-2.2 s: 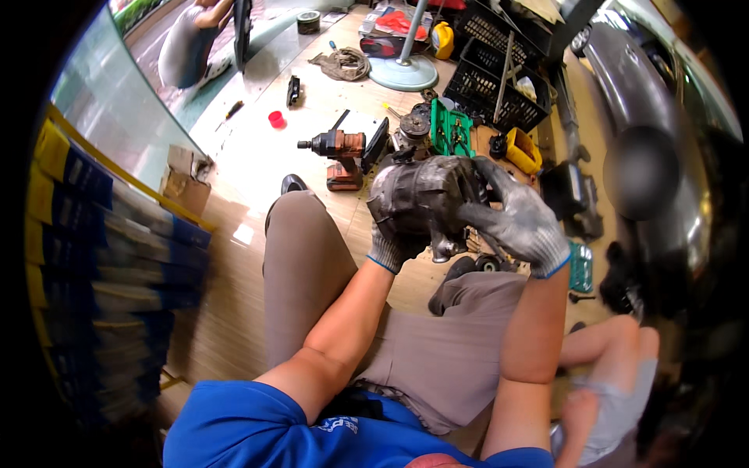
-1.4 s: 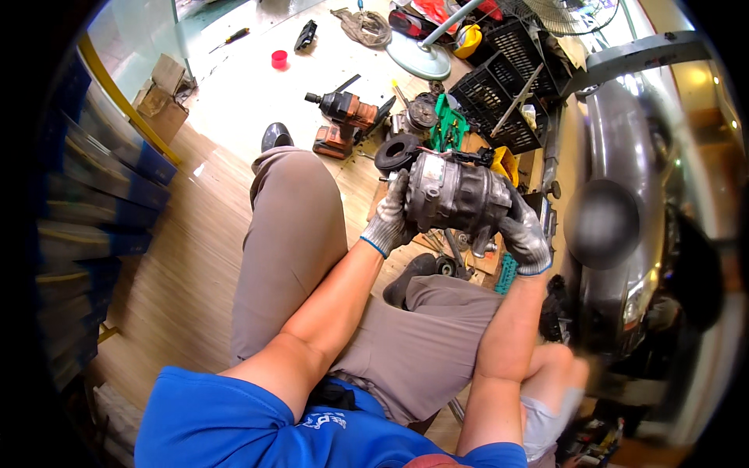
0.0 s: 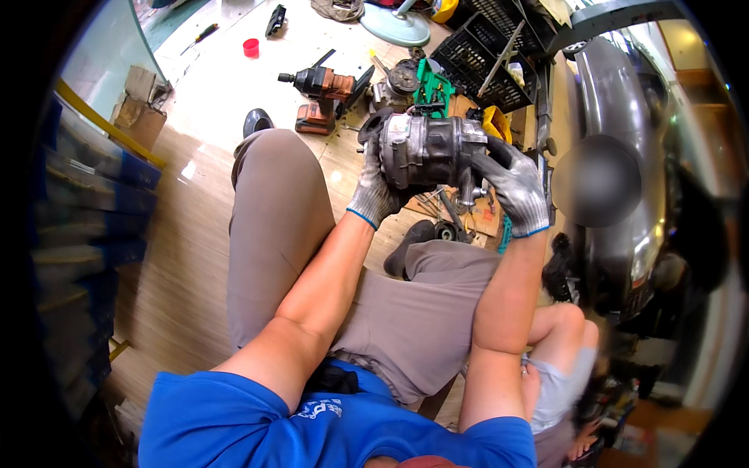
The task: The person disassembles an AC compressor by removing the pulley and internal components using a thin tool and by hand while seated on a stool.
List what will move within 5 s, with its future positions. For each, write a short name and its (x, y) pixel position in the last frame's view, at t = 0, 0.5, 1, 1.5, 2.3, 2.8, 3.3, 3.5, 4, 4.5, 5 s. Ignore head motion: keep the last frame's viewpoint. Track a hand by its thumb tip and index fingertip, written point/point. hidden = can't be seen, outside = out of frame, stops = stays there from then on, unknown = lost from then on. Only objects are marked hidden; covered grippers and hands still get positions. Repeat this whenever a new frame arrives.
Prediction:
grey metal AC compressor: (428, 152) (406, 146) (382, 154) (382, 159) (394, 163) (393, 167) (396, 163) (400, 165) (394, 164) stops
left hand: (372, 126)/(418, 124) (354, 122)/(384, 124) (381, 137)/(367, 127) (403, 157)/(391, 134) (401, 171)/(393, 142) (398, 174)/(389, 146) (406, 171)/(396, 144) (408, 171)/(398, 143) (403, 173)/(392, 141) stops
right hand: (474, 161)/(474, 144) (453, 141)/(461, 159) (404, 170)/(392, 170) (382, 180)/(371, 179) (416, 198)/(409, 203) (437, 221)/(444, 218) (439, 183)/(443, 189) (443, 185)/(441, 187) (443, 161)/(445, 154) (435, 162)/(435, 151) (430, 166)/(427, 158)

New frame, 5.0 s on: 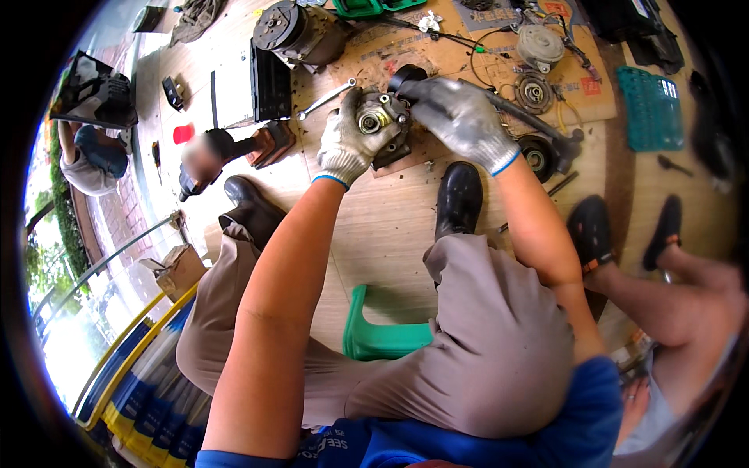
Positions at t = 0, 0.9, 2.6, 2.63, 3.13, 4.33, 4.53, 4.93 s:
left hand: (396, 129)/(358, 90) (395, 144)/(361, 90) stops
right hand: (412, 113)/(404, 97) (400, 121)/(395, 107) (389, 125)/(394, 107) (389, 125)/(397, 108) (394, 124)/(397, 111) (389, 123)/(389, 103) (394, 121)/(392, 105) (397, 123)/(396, 113)

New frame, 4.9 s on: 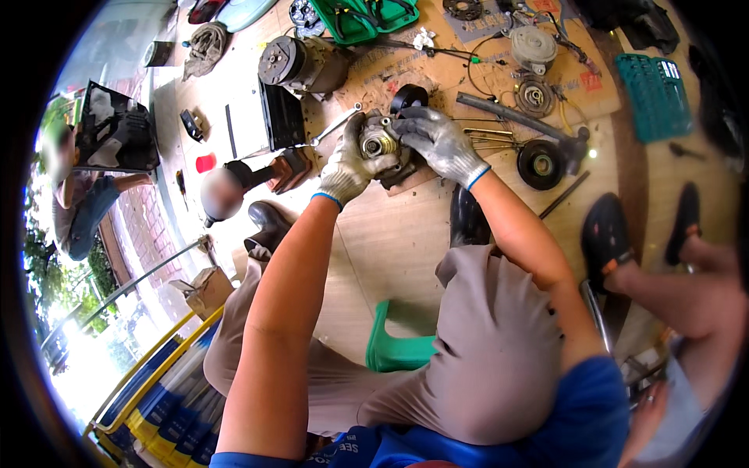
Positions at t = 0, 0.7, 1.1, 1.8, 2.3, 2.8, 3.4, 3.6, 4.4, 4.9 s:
right hand: (404, 142)/(403, 132) (403, 139)/(404, 126) (401, 141)/(403, 127) (397, 140)/(397, 120) (397, 140)/(401, 119) (396, 136)/(398, 119) (398, 139)/(403, 120) (408, 130)/(405, 113) (397, 139)/(399, 129) (400, 140)/(399, 124)

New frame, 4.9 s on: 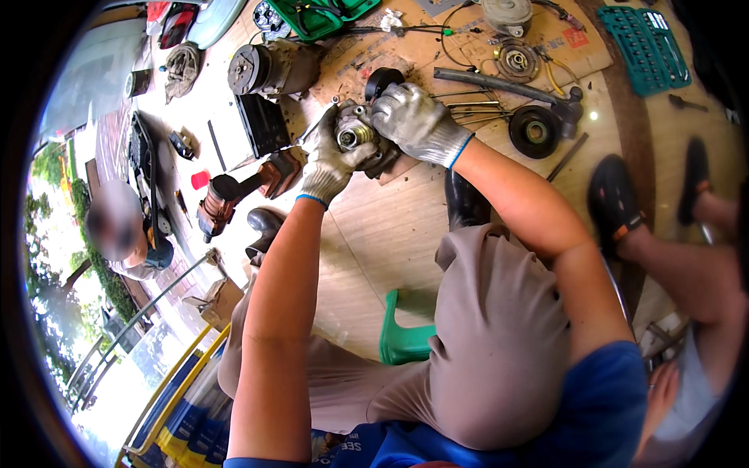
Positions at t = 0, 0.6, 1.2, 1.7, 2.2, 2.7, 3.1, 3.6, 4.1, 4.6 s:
thin silver metal tool: hidden hidden hidden hidden hidden (393, 113) (384, 123) (380, 122) (375, 121) (356, 112)
right hand: (377, 128)/(375, 111) (387, 160)/(380, 107) (392, 122)/(398, 98) (453, 97)/(459, 98) (453, 80)/(455, 75) (392, 121)/(374, 100) (374, 139)/(352, 122) (373, 131)/(356, 126) (354, 107)/(347, 112) (357, 99)/(351, 96)

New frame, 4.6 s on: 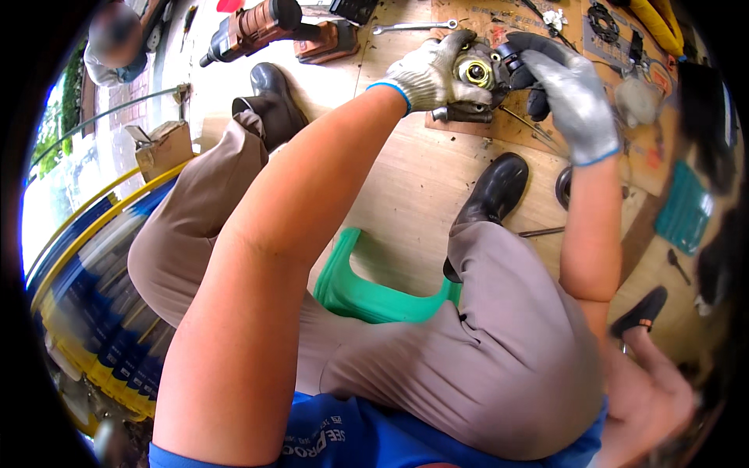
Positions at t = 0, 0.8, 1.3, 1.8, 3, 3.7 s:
thin silver metal tool: (510, 61) hidden hidden (531, 96) (516, 76) hidden
left hand: (488, 100)/(468, 35) (490, 101)/(471, 35) (489, 103)/(471, 36) (490, 102)/(472, 36) (486, 101)/(469, 35) (476, 96)/(406, 41)
right hand: (529, 56)/(514, 45) (523, 71)/(507, 69) (522, 78)/(508, 66) (530, 81)/(513, 72) (540, 74)/(544, 61) (512, 103)/(516, 109)

